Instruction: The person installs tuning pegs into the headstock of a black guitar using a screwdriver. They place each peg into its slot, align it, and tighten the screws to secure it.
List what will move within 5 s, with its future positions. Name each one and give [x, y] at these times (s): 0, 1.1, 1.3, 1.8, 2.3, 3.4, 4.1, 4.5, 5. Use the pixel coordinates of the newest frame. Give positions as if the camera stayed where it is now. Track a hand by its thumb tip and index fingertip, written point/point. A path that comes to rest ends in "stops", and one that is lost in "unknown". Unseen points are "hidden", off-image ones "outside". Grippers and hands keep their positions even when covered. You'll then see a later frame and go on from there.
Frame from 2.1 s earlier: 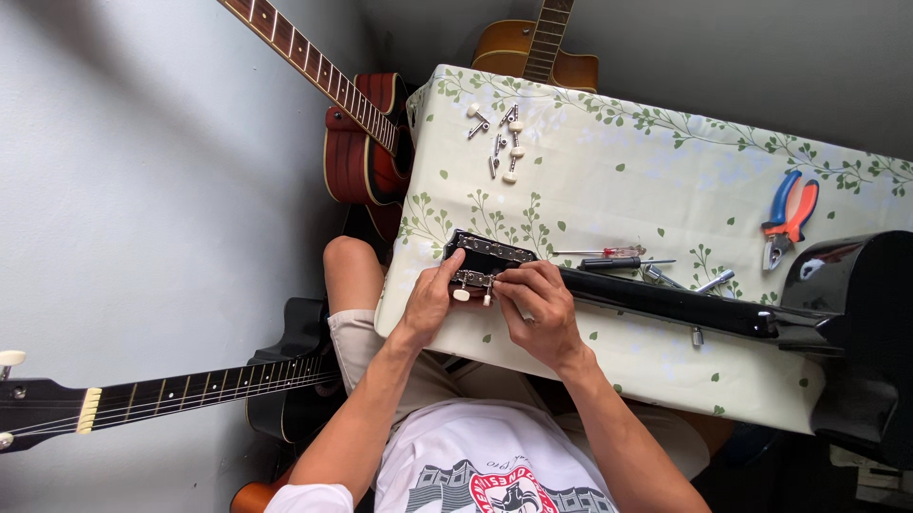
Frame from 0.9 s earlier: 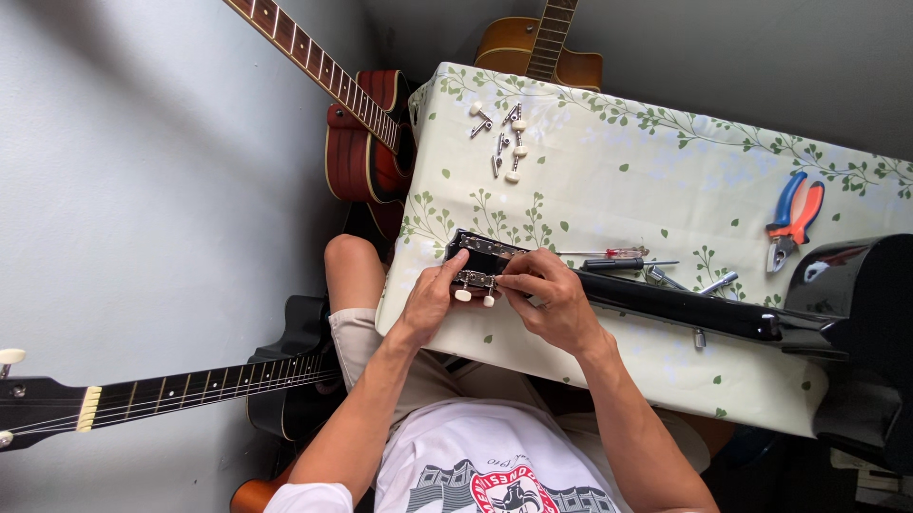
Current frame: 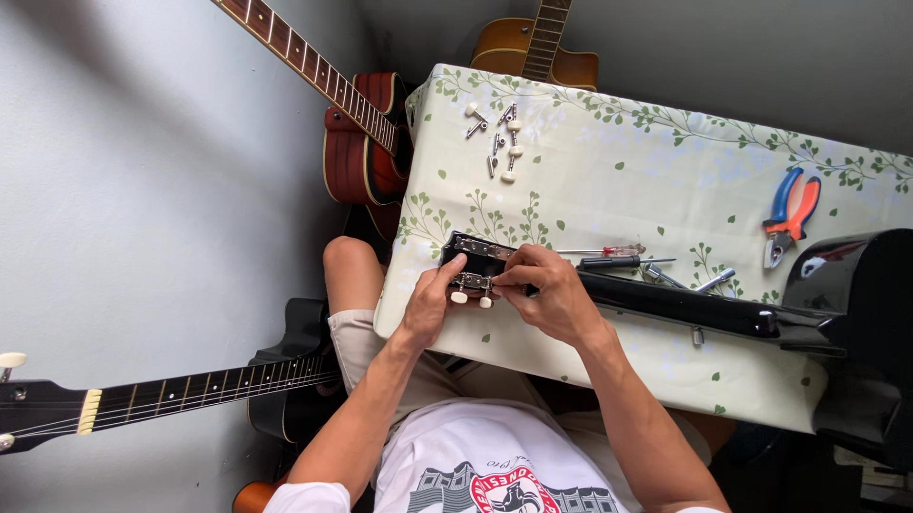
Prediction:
right hand: [501, 287]/[498, 286] [609, 261]/[607, 255] [617, 253]/[613, 252] [579, 261]/[584, 268] [558, 270]/[557, 268] [491, 286]/[484, 254] [578, 305]/[569, 301] [568, 328]/[570, 327] [523, 306]/[523, 304]

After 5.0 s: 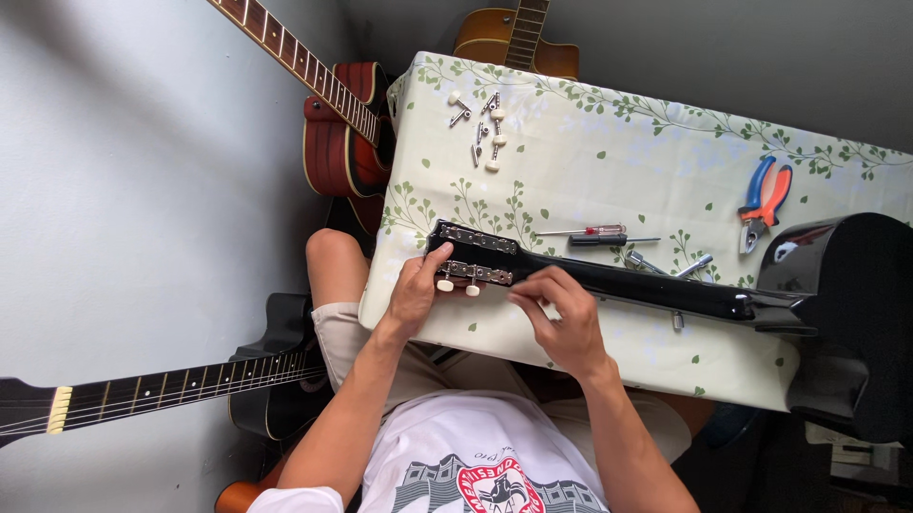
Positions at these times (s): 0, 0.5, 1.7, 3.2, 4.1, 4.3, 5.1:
black-handled screwdriver: [609, 241] hidden [600, 240] [541, 250] [512, 270] stops
left hand: [451, 241]/[475, 260] [452, 243]/[474, 263] [454, 242]/[474, 263] [451, 239]/[477, 257] [478, 255]/[482, 265] [494, 293]/[486, 264] [485, 295]/[478, 269]
right hand: [510, 294]/[510, 292] [480, 271]/[483, 272] [600, 250]/[600, 237] [561, 252]/[562, 237] [514, 283]/[523, 266] [517, 280]/[524, 263] [507, 281]/[523, 261]

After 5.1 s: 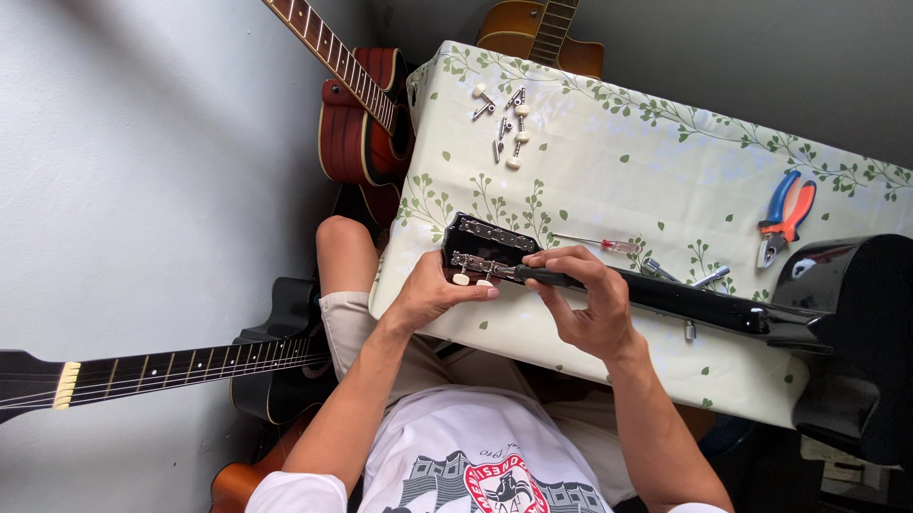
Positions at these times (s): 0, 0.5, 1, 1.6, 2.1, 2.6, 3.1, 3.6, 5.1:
black-handled screwdriver: [539, 275] [538, 272] [535, 273] [524, 278] [528, 271] [539, 274] [531, 285] [522, 285] [547, 272]
left hand: [500, 294]/[494, 268] [498, 297]/[492, 270] [502, 286]/[494, 266] [490, 277]/[487, 271] [493, 279]/[490, 273] [495, 278]/[491, 274] [500, 272]/[497, 274] [490, 270]/[489, 269] [495, 262]/[490, 264]
right hand: [527, 282]/[547, 263] [538, 272]/[532, 273] [525, 267]/[524, 267] [544, 280]/[532, 301] [541, 282]/[546, 273] [523, 268]/[553, 274] [517, 280]/[511, 267] [501, 273]/[496, 274] [563, 269]/[558, 262]

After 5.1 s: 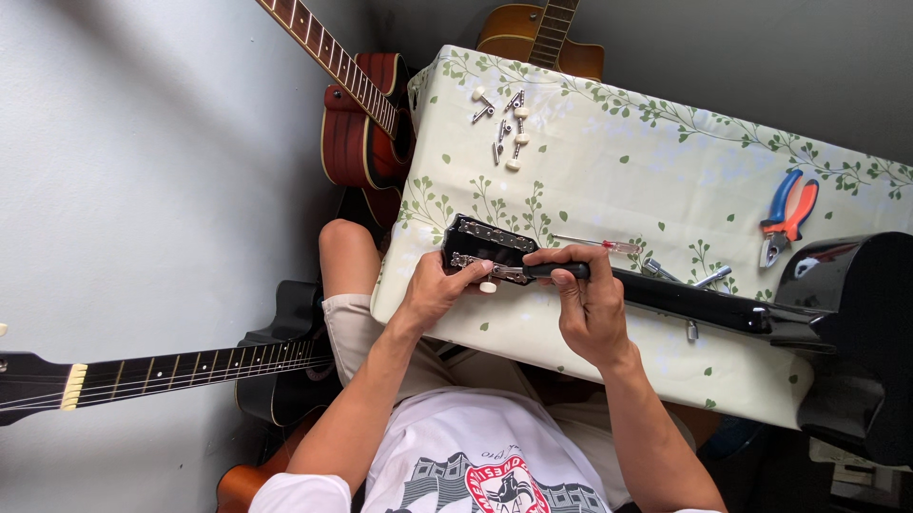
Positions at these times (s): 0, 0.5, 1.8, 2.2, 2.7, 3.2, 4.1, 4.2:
black-handled screwdriver: [544, 271] [531, 277] [531, 275] [531, 274] [518, 276] stops
left hand: [493, 262]/[489, 264] [497, 266]/[488, 265] [508, 282]/[495, 259] [493, 258]/[490, 264] [490, 260]/[489, 264] [483, 266]/[484, 266] stops
right hand: [560, 268]/[555, 261] [534, 285]/[539, 250] [542, 289]/[545, 285] [559, 284]/[547, 284] [542, 284]/[527, 282] [537, 263]/[537, 270] [534, 285]/[547, 277] [535, 282]/[549, 277]

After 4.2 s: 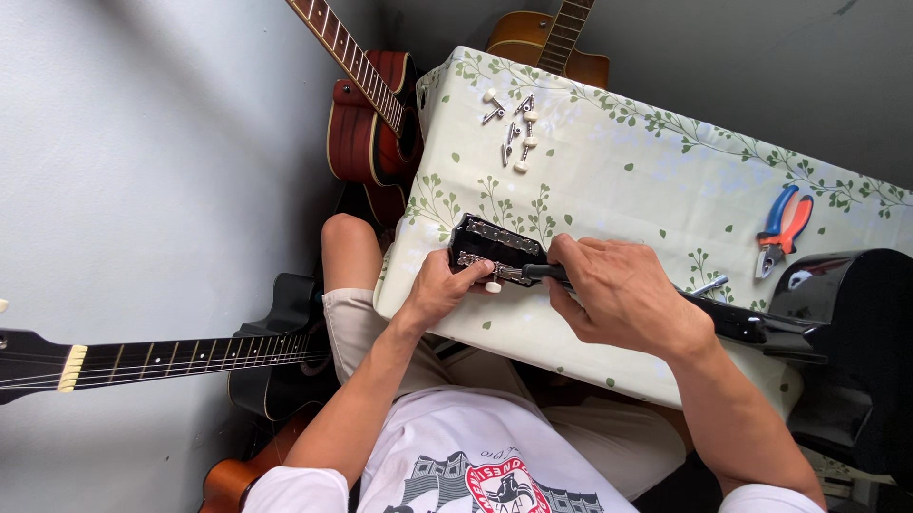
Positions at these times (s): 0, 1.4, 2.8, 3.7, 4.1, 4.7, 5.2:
black acoustic guitar: [733, 323] [731, 322] [730, 320] [727, 320] [732, 321] [756, 328] [758, 329]
black-handled screwdriver: [538, 271] [538, 272] [536, 272] [534, 271] [532, 272] [579, 265] [578, 272]
left hand: [493, 263]/[493, 266] [491, 264]/[490, 266] [498, 304]/[495, 271] [497, 303]/[495, 273] [497, 301]/[494, 271] [506, 300]/[501, 270] [507, 299]/[501, 273]
right hand: [551, 278]/[565, 274] [557, 284]/[567, 277] [550, 285]/[558, 270] [546, 278]/[554, 273] [542, 280]/[548, 283] [567, 268]/[578, 262] [552, 276]/[563, 269]

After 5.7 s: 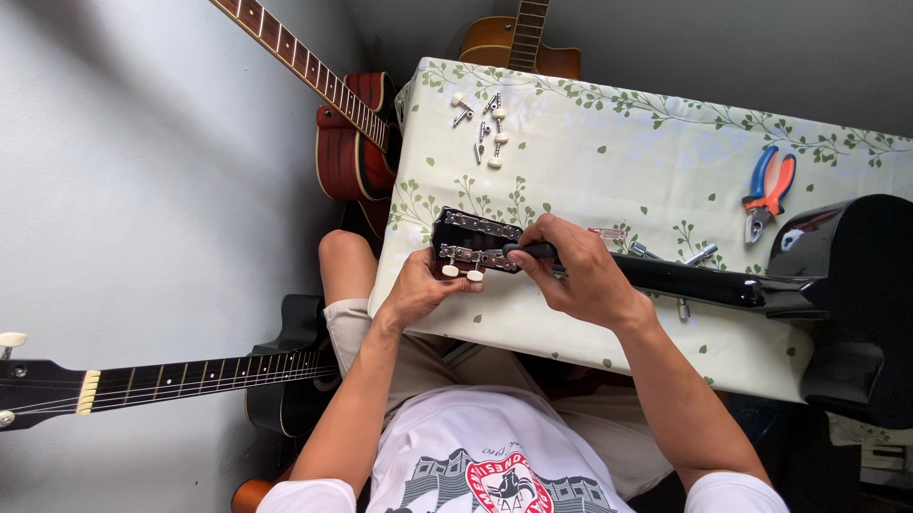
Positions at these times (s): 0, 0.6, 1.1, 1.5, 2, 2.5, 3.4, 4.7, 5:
black acoustic guitar: [730, 288] [717, 286] [715, 286] [705, 289] [709, 288] [707, 289] [713, 284] [728, 273] [725, 272]
black-handled screwdriver: [535, 251] [509, 250] [481, 253] [463, 258] [467, 262] [472, 260] [484, 247] [555, 239] [555, 239]
left hand: [485, 288]/[477, 262] [478, 288]/[474, 259] [478, 290]/[475, 261] [476, 292]/[474, 262] [476, 293]/[474, 264] [481, 273]/[459, 241] [479, 259]/[453, 248] stops
right hand: [513, 254]/[520, 247] [513, 254]/[520, 249] [505, 264]/[504, 253] [504, 264]/[495, 244] [503, 264]/[497, 248] [501, 269]/[499, 255] [516, 265]/[500, 243] [520, 265]/[515, 266] [493, 254]/[487, 259]

